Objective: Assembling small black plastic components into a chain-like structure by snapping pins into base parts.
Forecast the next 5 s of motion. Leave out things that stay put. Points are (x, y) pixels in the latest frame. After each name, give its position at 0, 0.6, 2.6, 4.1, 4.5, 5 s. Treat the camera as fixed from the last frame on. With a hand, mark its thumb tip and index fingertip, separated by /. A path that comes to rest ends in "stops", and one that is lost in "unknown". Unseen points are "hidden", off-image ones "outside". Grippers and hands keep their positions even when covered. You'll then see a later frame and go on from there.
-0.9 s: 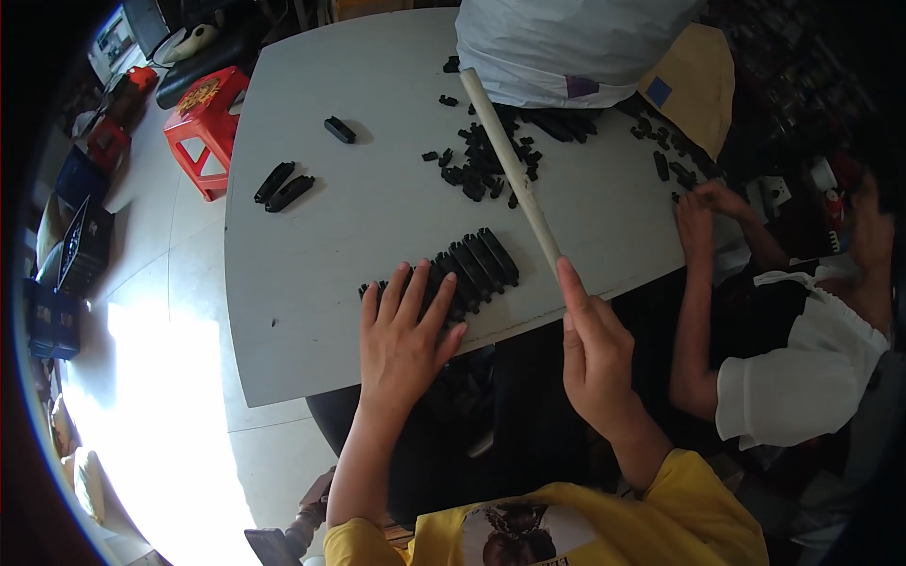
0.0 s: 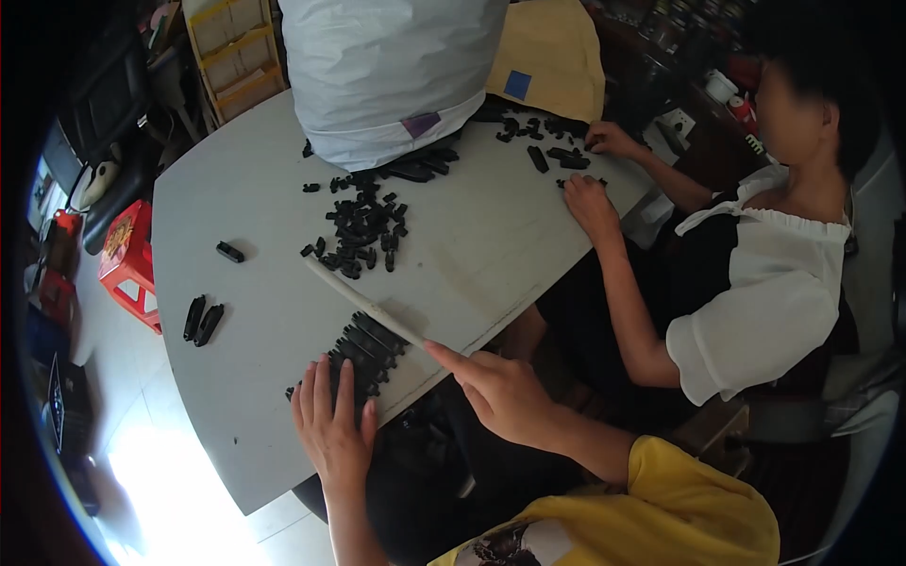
pale long stick: (389, 321) (379, 336) (354, 354) (334, 283) (305, 310) (300, 332)
left hand: (367, 400)/(346, 362) (379, 405)/(363, 376) (364, 417)/(357, 385) (340, 431)/(336, 404) stops
right hand: (465, 379)/(432, 339) (455, 378)/(423, 348) (444, 403)/(398, 372) (433, 406)/(384, 372) (429, 411)/(372, 372) (420, 426)/(361, 395)

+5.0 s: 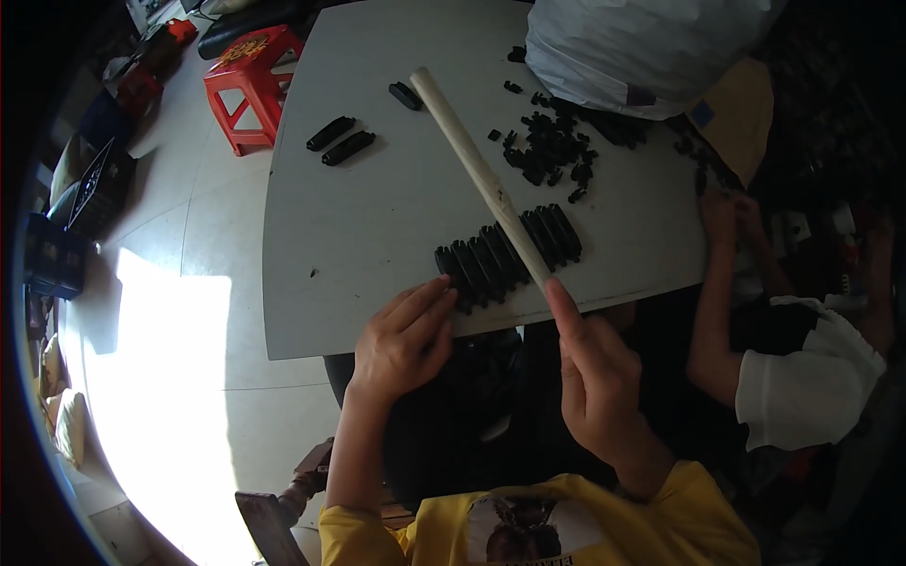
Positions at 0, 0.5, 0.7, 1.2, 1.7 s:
pale long stick: (495, 195) (590, 239) (619, 275) (580, 349) (549, 472)
row of black plastic parts: (507, 252) (507, 252) (530, 246) (529, 341) hidden
left hand: (441, 321)/(452, 293) (451, 320)/(458, 286) (493, 301)/(496, 234) (466, 420)/(476, 365) (490, 346)/(501, 325)
right hand: (551, 346)/(547, 283) (625, 332)/(629, 289) (646, 337)/(648, 306) (628, 379)/(623, 357) (590, 477)/(586, 471)

